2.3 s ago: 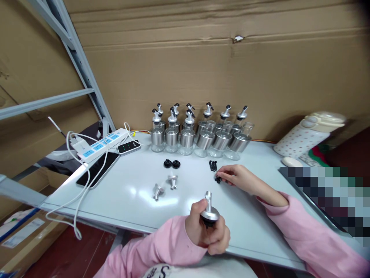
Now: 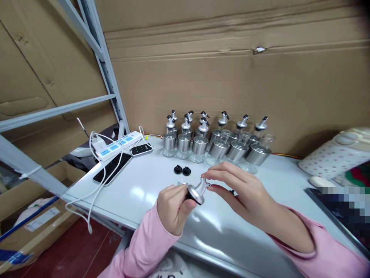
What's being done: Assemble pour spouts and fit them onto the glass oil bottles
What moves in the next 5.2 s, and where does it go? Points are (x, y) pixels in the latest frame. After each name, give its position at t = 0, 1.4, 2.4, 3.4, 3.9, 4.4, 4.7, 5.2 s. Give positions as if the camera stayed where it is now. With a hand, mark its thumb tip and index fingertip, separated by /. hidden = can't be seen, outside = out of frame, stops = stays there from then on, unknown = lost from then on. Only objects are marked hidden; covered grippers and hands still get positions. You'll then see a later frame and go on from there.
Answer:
silver pour spout: (198, 192) (202, 199) (191, 209) (185, 213) (156, 168) (162, 184) (163, 186) (165, 185)
black ribbed stopper: (191, 198) (207, 192) (200, 211) (199, 216) (208, 184) (198, 166) (189, 161) (182, 163)
left hand: (192, 201)/(191, 210) (200, 205)/(195, 214) (182, 201)/(177, 215) (172, 199)/(169, 216) (156, 172)/(157, 172) (158, 186)/(159, 184) (159, 189)/(160, 187) (162, 189)/(165, 186)
right hand: (211, 185)/(203, 180) (204, 186)/(206, 196) (197, 202)/(201, 217) (201, 224)/(202, 223) (219, 188)/(206, 180) (206, 166)/(196, 170) (196, 159)/(190, 164) (187, 162)/(184, 167)

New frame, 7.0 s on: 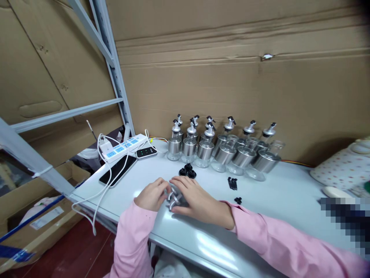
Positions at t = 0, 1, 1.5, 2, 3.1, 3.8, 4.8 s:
silver pour spout: (172, 192) (178, 184) stops
glass oil bottle with steel sleeve: (205, 151) (205, 151) (221, 148) (215, 194) (230, 209) (224, 199) (206, 153)
silver pour spout with black stopper: (210, 131) (210, 131) (238, 119) (229, 146) (226, 145) (239, 160) (218, 145)
black spout lever: (212, 125) (212, 125) (244, 110) (236, 132) (231, 134) hidden hidden
small black spout cap: hidden hidden (239, 107) (227, 130) (225, 132) hidden hidden
silver pour spout: (173, 202) (178, 193) stops
left hand: (163, 195)/(169, 195) (167, 188)/(168, 186) (176, 199)/(175, 200) (204, 203)/(202, 190) (235, 229)/(238, 208) (229, 216)/(229, 206) (215, 204)/(219, 201)
right hand: (172, 212)/(169, 184) (209, 134)/(219, 124) (236, 121)/(233, 115) (235, 145)/(216, 143) (233, 139)/(226, 149) (213, 166)/(216, 161) (210, 142)/(208, 138)

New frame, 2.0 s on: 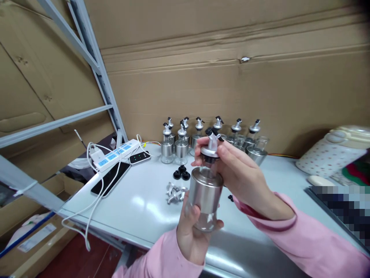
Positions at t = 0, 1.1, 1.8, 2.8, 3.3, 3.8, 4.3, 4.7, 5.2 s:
glass oil bottle with steel sleeve: (205, 195) (219, 209) (214, 199) (197, 155) stops
silver pour spout with black stopper: (212, 148) (211, 146) (225, 159) (207, 145) (205, 143) (201, 192) (210, 201) (213, 210) (222, 230)
black spout lever: (216, 134) (214, 136) hidden hidden hidden (206, 187) (219, 196) (217, 205) (217, 207)
left hand: (196, 205)/(195, 192) (225, 228)/(228, 207) (219, 216)/(220, 205) (206, 205)/(212, 201) (208, 208)/(210, 202) (205, 197)/(204, 197) (203, 200)/(209, 224) (206, 201)/(214, 229) (217, 217)/(228, 240)
right hand: (216, 146)/(200, 145) (215, 141)/(212, 150) (202, 167)/(205, 162) (199, 143)/(198, 140) (199, 139)/(198, 133) (199, 192)/(196, 192) (205, 198)/(212, 197) (203, 216)/(210, 204) (222, 213)/(222, 211)

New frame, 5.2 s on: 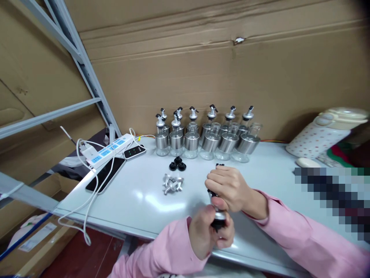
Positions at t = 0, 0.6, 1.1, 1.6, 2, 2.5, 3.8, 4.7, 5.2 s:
silver pour spout with black stopper: (217, 215) (192, 209) (193, 210) (194, 209) (195, 209) (194, 209) (195, 209) (206, 210) (203, 207)
black spout lever: (212, 194) (232, 163) (234, 173) (237, 169) (230, 172) (225, 169) stops
small black spout cap: hidden (192, 191) (194, 192) (194, 190) (194, 190) (194, 189) (195, 190) (212, 194) (226, 168)
left hand: (212, 204)/(223, 224) (186, 199)/(195, 224) (188, 200)/(196, 224) (190, 198)/(197, 224) (190, 198)/(198, 223) (189, 198)/(197, 224) (191, 198)/(198, 223) (202, 198)/(206, 227) (203, 199)/(206, 223)
right hand: (216, 200)/(217, 197) (225, 152)/(237, 162) (226, 166)/(241, 169) (237, 168)/(236, 171) (229, 169)/(230, 172) (228, 168)/(227, 170) (230, 170)/(222, 174) (215, 198)/(210, 199) (228, 170)/(227, 171)

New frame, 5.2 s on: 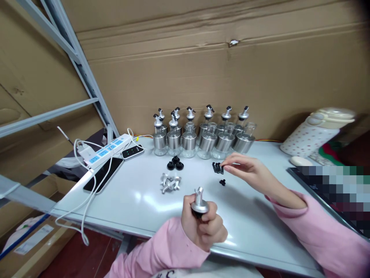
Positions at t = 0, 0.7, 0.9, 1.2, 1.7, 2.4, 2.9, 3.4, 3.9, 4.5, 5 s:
silver pour spout with black stopper: (199, 204) (199, 203) (199, 203) (199, 203) (199, 203) (199, 203) (199, 204) (188, 197) (174, 193) (176, 193) (177, 194)
small black spout cap: (222, 166) (221, 180) (220, 180) (220, 179) (220, 182) (219, 182) (221, 183) (223, 183) (227, 182) (232, 181) (224, 183)
left hand: (199, 196)/(202, 219) (197, 195)/(201, 219) (196, 195)/(201, 219) (196, 195)/(201, 219) (197, 195)/(201, 218) (197, 196)/(202, 219) (197, 195)/(202, 219) (187, 191)/(190, 211) (175, 187)/(179, 206) (177, 189)/(181, 207) (178, 189)/(182, 207)
right hand: (224, 168)/(222, 169) (227, 181)/(224, 183) (225, 180)/(223, 182) (225, 181)/(221, 179) (223, 183)/(219, 183) (219, 184)/(216, 183) (221, 184)/(220, 186) (222, 185)/(221, 184) (199, 193)/(196, 196) (236, 183)/(231, 182) (227, 187)/(218, 182)

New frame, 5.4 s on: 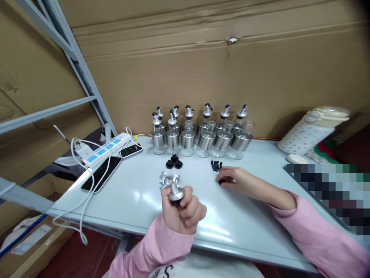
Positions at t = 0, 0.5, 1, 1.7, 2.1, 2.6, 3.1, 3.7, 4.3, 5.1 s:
silver pour spout with black stopper: (176, 193) (177, 193) (184, 188) (208, 203) (212, 206) (201, 199) (197, 195) stops
left hand: (177, 187)/(180, 205) (178, 188)/(181, 206) (181, 180)/(191, 197) (213, 212)/(211, 184) (213, 216)/(202, 200) (201, 207)/(195, 194) (192, 198)/(191, 191) stops
right hand: (222, 182)/(217, 183) (222, 180)/(217, 179) (208, 193)/(201, 180) (212, 205)/(204, 198) (217, 196)/(219, 217) (210, 196)/(210, 211) (211, 195)/(207, 201) (212, 197)/(210, 198) (210, 199)/(209, 196) (210, 198)/(212, 194)

